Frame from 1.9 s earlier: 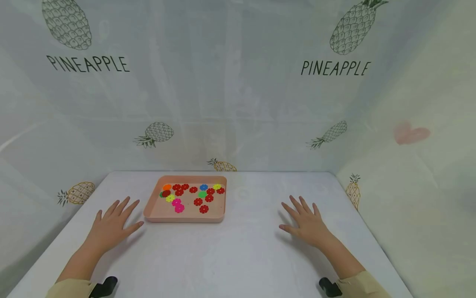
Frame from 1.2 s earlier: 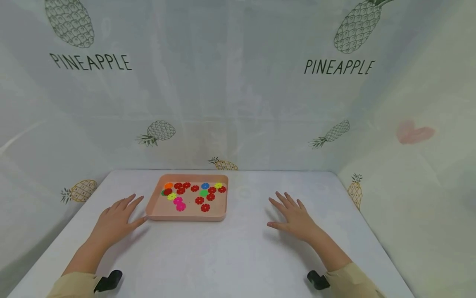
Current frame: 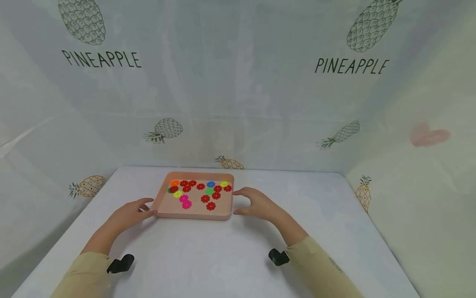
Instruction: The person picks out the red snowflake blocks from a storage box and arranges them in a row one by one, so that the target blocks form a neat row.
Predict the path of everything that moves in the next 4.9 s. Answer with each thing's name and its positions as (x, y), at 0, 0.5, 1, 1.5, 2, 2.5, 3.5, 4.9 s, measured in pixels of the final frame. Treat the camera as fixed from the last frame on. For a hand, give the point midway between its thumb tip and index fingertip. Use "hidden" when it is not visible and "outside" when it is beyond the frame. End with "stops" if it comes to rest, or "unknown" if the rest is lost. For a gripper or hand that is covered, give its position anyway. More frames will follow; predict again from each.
red snowflake block: (210, 206) (210, 206) (210, 206) (210, 206) (210, 206) (209, 206) (210, 206) (243, 190)
left hand: (151, 210) (152, 209) (154, 206) (155, 205) (155, 205) (155, 204) (155, 205) (161, 206)
right hand: (233, 205) (219, 200) (209, 201) (207, 205) (208, 206) (207, 208) (208, 208) (243, 191)

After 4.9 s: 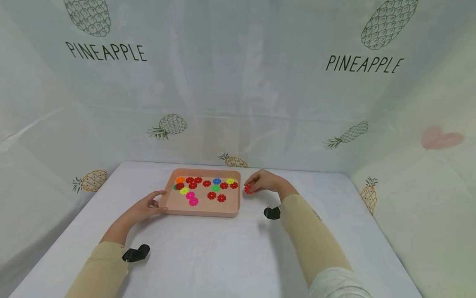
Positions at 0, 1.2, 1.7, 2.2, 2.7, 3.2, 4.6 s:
right hand: (248, 190) (252, 196) (252, 196) (248, 194) (247, 193) (240, 183) (213, 192)

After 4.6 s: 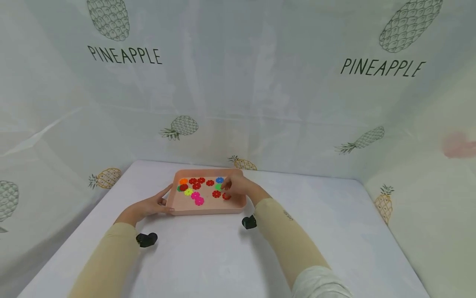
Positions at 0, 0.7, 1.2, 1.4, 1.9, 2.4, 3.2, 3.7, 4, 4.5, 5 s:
red snowflake block: (227, 196) (226, 196) (226, 196) (226, 196) (226, 196) (226, 197) (238, 194) (251, 192) (256, 193) (261, 195) (265, 194)
right hand: (223, 194) (224, 199) (225, 199) (225, 199) (224, 200) (223, 200) (237, 194) (250, 193) (257, 194) (263, 197) (265, 197)

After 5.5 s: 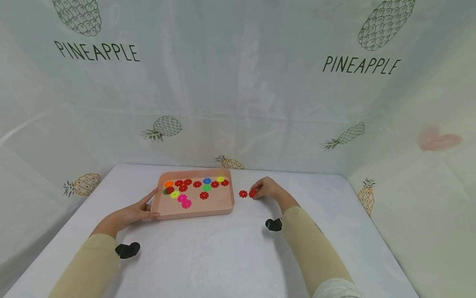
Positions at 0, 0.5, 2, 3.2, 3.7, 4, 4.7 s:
right hand: (253, 196) (253, 196) (232, 182) (203, 191) (199, 197) stops

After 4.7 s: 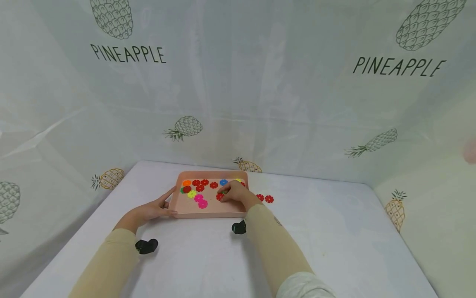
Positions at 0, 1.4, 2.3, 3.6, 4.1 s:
red snowflake block: (220, 196) (225, 195) (248, 193) (274, 198) (279, 198)
right hand: (218, 198) (222, 195) (246, 192) (275, 199) (280, 199)

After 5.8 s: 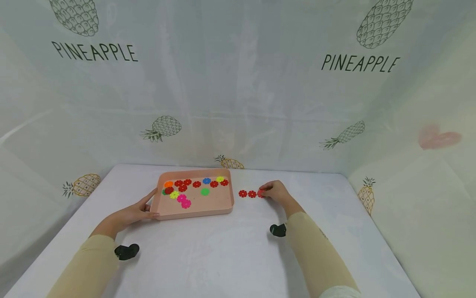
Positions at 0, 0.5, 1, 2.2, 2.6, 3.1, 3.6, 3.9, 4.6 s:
right hand: (262, 194) (262, 194) (260, 189) (223, 177) (216, 181) (211, 185) (211, 185) (212, 186) (211, 191)

